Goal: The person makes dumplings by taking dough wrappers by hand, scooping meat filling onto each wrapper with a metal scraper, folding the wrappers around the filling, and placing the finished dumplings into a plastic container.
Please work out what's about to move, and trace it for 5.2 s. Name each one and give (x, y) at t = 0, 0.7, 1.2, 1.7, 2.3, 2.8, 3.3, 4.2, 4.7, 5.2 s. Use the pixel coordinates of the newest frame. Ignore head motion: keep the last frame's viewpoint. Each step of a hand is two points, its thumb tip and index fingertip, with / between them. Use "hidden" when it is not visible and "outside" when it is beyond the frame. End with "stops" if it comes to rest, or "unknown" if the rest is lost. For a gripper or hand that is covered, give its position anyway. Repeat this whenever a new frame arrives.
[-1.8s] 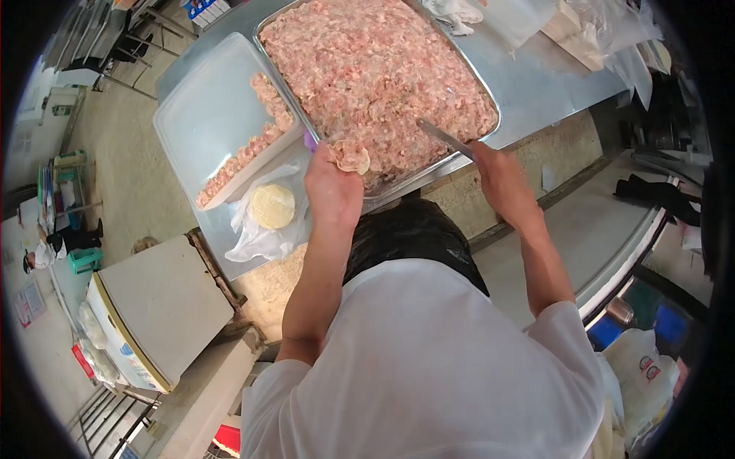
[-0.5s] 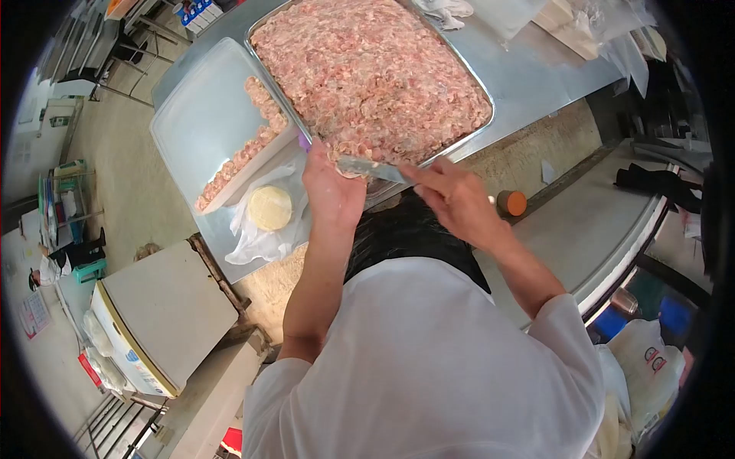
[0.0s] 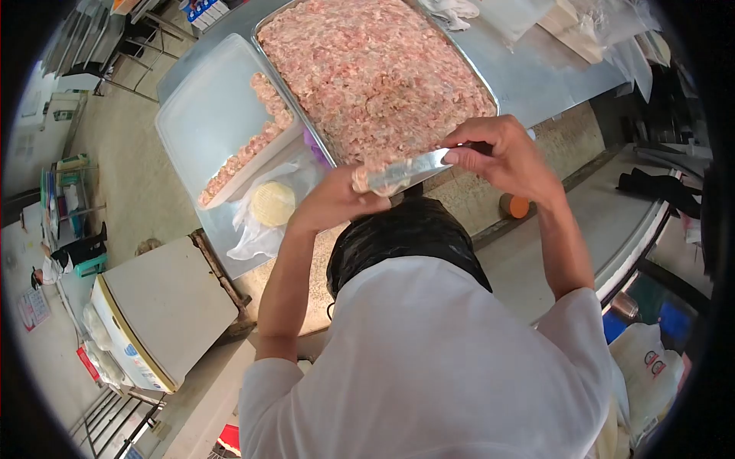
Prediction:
metal scraper: (416, 166) (409, 191) (431, 166) (398, 193) (414, 165) (382, 187) (391, 154) (409, 176) (416, 186) (418, 186)
dumpling wrapper with meat filling: (377, 180) (372, 198) (370, 187) (365, 201) (356, 190) (354, 201) (340, 182) (227, 87) (248, 69) (252, 70)
left hand: (390, 197)/(383, 181) (402, 213)/(385, 203) (404, 208)/(382, 163) (397, 208)/(380, 201) (390, 207)/(365, 179) (384, 203)/(367, 198) (372, 193)/(354, 172) (237, 98)/(233, 78) (247, 77)/(248, 58) (245, 80)/(250, 60)
right hand: (452, 157)/(450, 148) (437, 177)/(462, 180) (461, 155)/(480, 166) (426, 176)/(444, 180) (441, 149)/(468, 160) (409, 170)/(434, 176) (420, 141)/(447, 156) (434, 171)/(444, 190) (441, 183)/(453, 203) (443, 182)/(453, 201)

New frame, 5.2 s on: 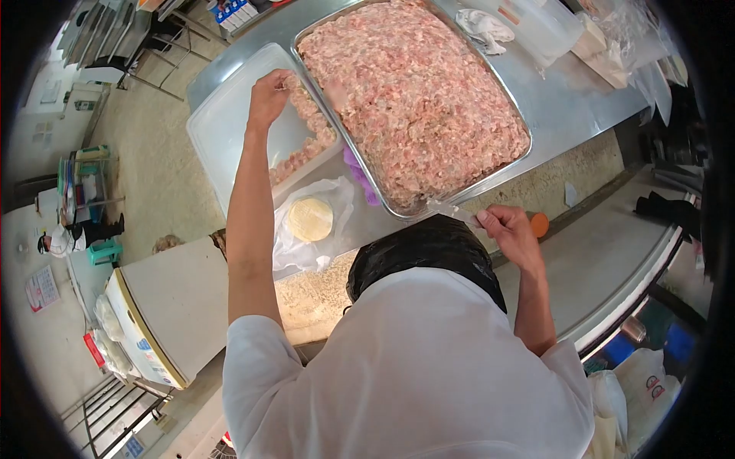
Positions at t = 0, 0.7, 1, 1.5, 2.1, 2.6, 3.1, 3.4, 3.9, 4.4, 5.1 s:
metal scraper: (455, 213) (418, 197) (382, 223) (367, 94) (392, 141) (403, 193) (393, 157) (397, 185) (410, 192) (444, 204) (446, 209)
round dumpling wrapper: hidden (313, 216) (309, 215) (270, 224) (305, 217) (343, 176) (322, 205) (348, 184) (380, 183) (402, 209) (399, 215)
left hand: (283, 91)/(289, 72) (320, 223)/(311, 222) (315, 220)/(306, 218) (246, 223)/(257, 213) (293, 212)/(300, 194) (310, 175)/(330, 158) (288, 206)/(310, 188) (314, 181)/(331, 161) (349, 157)/(373, 148) (412, 219)/(407, 198) (433, 237)/(422, 205)
right hand: (479, 212)/(486, 230) (443, 217)/(437, 219) (415, 234)/(408, 227) (398, 99)/(385, 96) (416, 138)/(409, 137) (436, 200)/(418, 184) (430, 166)/(413, 157) (431, 205)/(418, 190) (446, 213)/(435, 194) (480, 201)/(482, 197) (477, 198)/(492, 202)

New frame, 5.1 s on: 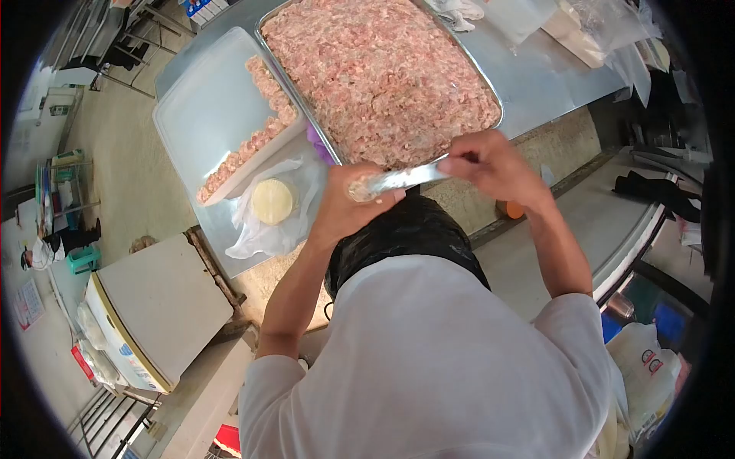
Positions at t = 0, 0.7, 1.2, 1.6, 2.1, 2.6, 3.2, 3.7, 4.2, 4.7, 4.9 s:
metal scraper: (412, 177) (420, 143) (428, 125) (463, 125) (407, 175) (407, 185) (412, 183) (399, 190) (384, 171) (434, 157) (420, 180)
round dumpling wrapper: (364, 188) (367, 159) (365, 164) (360, 171) (363, 187) (369, 201) (364, 198) (366, 205) (344, 188) (290, 140) (226, 80)
left hand: (400, 209)/(387, 176) (391, 172)/(375, 138) (396, 190)/(371, 133) (392, 192)/(377, 151) (402, 195)/(386, 185) (402, 211)/(384, 201) (396, 202)/(378, 195) (399, 211)/(380, 201) (384, 194)/(366, 182) (298, 164)/(297, 119) (239, 86)/(230, 69)
right hand: (445, 163)/(461, 168) (455, 149)/(467, 163) (460, 138)/(472, 158) (490, 132)/(501, 140) (441, 169)/(456, 172) (440, 173)/(452, 175) (442, 168)/(457, 170) (429, 176)/(445, 180) (416, 155)/(440, 167) (455, 157)/(461, 177) (443, 178)/(447, 197)

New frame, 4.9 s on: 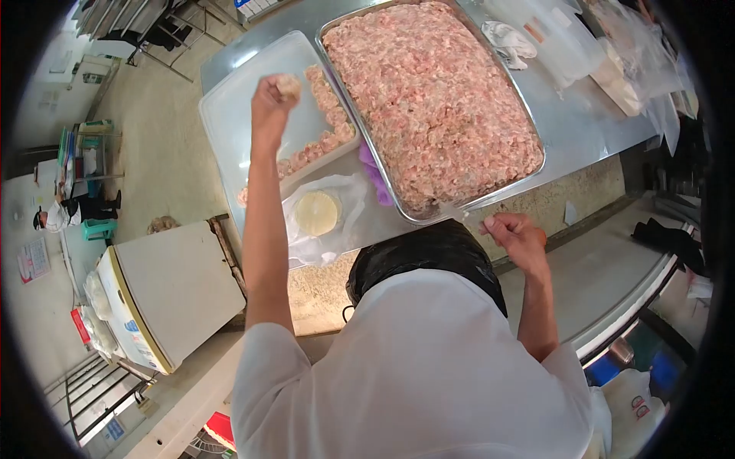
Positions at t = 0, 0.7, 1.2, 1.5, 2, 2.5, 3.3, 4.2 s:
metal scraper: (464, 217) (457, 227) (454, 220) (420, 218) (361, 214) (318, 187) (310, 192) (325, 184)
round dumpling wrapper: (287, 87) (305, 61) stops
round dumpling wrapper: hidden hidden (319, 214) (319, 214) (317, 219) (309, 226) (305, 226) (278, 219)
left hand: (298, 94)/(290, 75) (298, 67)/(306, 51) (275, 110)/(276, 97) (329, 221)/(314, 217) (323, 219)/(314, 214) (311, 218)/(311, 217) (301, 215)/(304, 215) (262, 214)/(272, 208)
right hand: (486, 218)/(485, 236) (481, 228)/(481, 244) (474, 239)/(468, 225) (445, 235)/(441, 239) (367, 231)/(370, 235) (323, 215)/(328, 212) (315, 219)/(317, 218) (331, 209)/(338, 212)

